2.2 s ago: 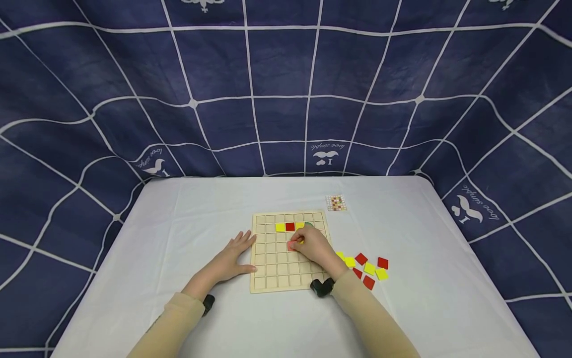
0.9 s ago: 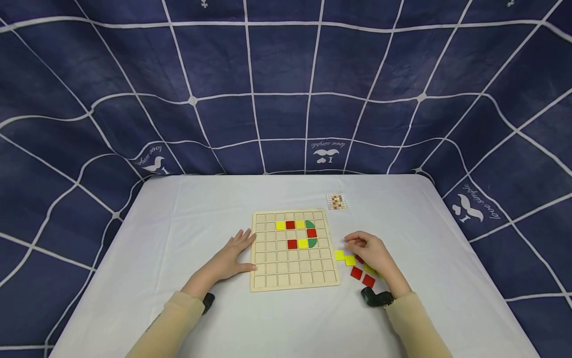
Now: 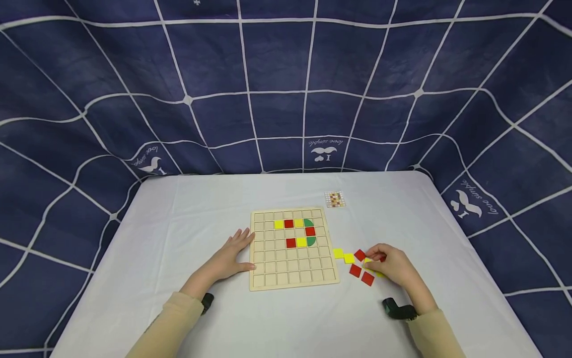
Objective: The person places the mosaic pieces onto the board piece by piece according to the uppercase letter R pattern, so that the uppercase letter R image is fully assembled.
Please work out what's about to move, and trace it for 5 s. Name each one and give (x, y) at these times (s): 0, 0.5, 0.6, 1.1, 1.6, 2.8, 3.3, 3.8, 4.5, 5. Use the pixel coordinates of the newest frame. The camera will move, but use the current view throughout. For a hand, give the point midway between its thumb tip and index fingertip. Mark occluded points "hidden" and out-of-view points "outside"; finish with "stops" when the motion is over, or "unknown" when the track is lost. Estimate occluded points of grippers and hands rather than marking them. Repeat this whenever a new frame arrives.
yellow square tile: (367, 262) (368, 263) (366, 262) (324, 250) (287, 242) (279, 244) stops
red square tile: (359, 256) (359, 256) (359, 256) (359, 256) (359, 256) (359, 256) (359, 256) (359, 256) (361, 251) (333, 234)
right hand: (364, 265) (363, 269) (362, 268) (319, 255) (281, 243) (274, 243) (310, 233) (350, 248) (356, 257) (328, 238)

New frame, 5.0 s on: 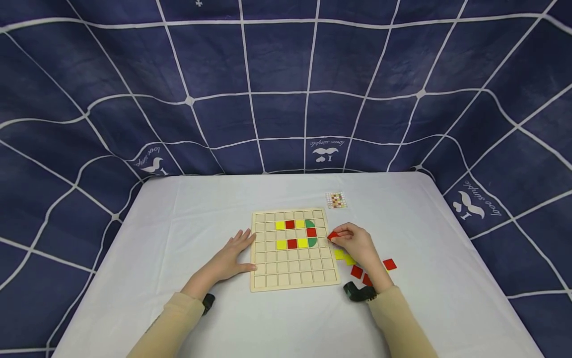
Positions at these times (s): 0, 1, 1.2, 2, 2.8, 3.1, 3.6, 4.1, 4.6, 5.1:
red square tile: (335, 235) (282, 235) stops
red square tile: (357, 271) (357, 271) (357, 271) (357, 271) (357, 271) (357, 271) (357, 269) (358, 269) (324, 254) (292, 250)
right hand: (330, 239) (278, 235) (278, 235) (278, 235) (328, 242) (347, 257) (353, 276) (351, 276) (318, 261) (286, 255)

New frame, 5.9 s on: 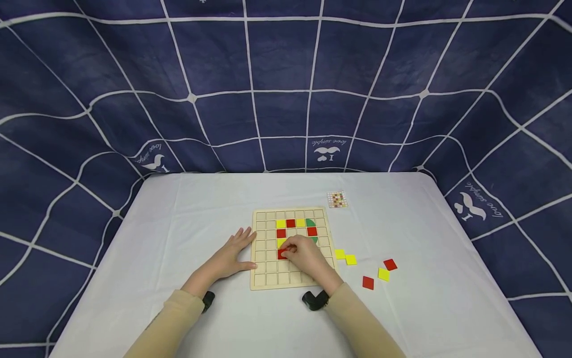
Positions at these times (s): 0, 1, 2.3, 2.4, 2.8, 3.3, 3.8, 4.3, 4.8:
yellow square tile: (351, 260) (351, 260) (355, 261) (356, 262) (353, 262) (317, 257) (286, 263) stops
right hand: (277, 256) (302, 252) (348, 266) (348, 267) (345, 266) (315, 263) (281, 266) stops

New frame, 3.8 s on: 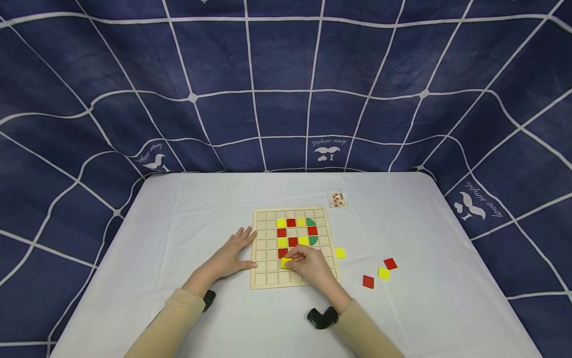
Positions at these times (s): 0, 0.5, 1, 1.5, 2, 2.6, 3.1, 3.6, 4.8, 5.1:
red square tile: (368, 281) (368, 281) (368, 281) (368, 281) (368, 280) (367, 278) (369, 280) (361, 274) (284, 274) (284, 276)
right hand: (281, 265) (278, 267) (279, 267) (289, 264) (336, 254) (361, 279) (362, 285) (353, 279) (277, 280) (279, 279)

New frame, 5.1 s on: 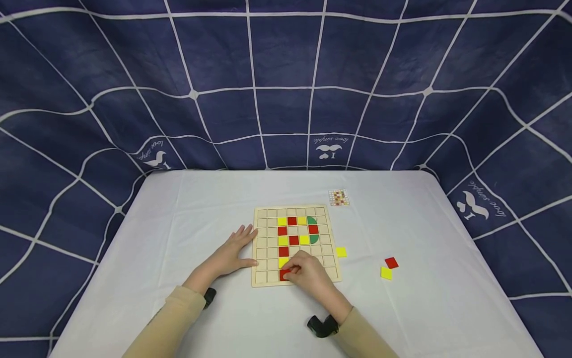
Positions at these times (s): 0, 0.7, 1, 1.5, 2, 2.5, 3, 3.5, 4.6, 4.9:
yellow square tile: (341, 252) (341, 252) (342, 251) (342, 249) (343, 251) (344, 251) (318, 243) (295, 248) stops
right hand: (279, 278) (284, 273) (308, 255) (338, 250) (338, 255) (339, 255) (314, 245) (291, 250) stops

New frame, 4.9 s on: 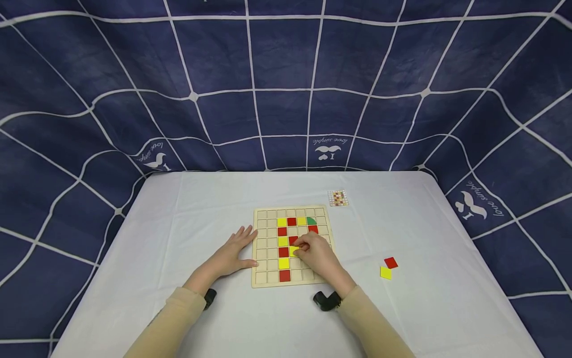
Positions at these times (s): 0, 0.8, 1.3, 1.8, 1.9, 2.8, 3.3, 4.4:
red square tile: (391, 263) (391, 261) (392, 260) (391, 257) (388, 255) (321, 255) (306, 262) (306, 264)
right hand: (291, 252) (365, 245) (391, 260) (385, 262) (381, 260) (316, 258) (302, 265) (327, 255)

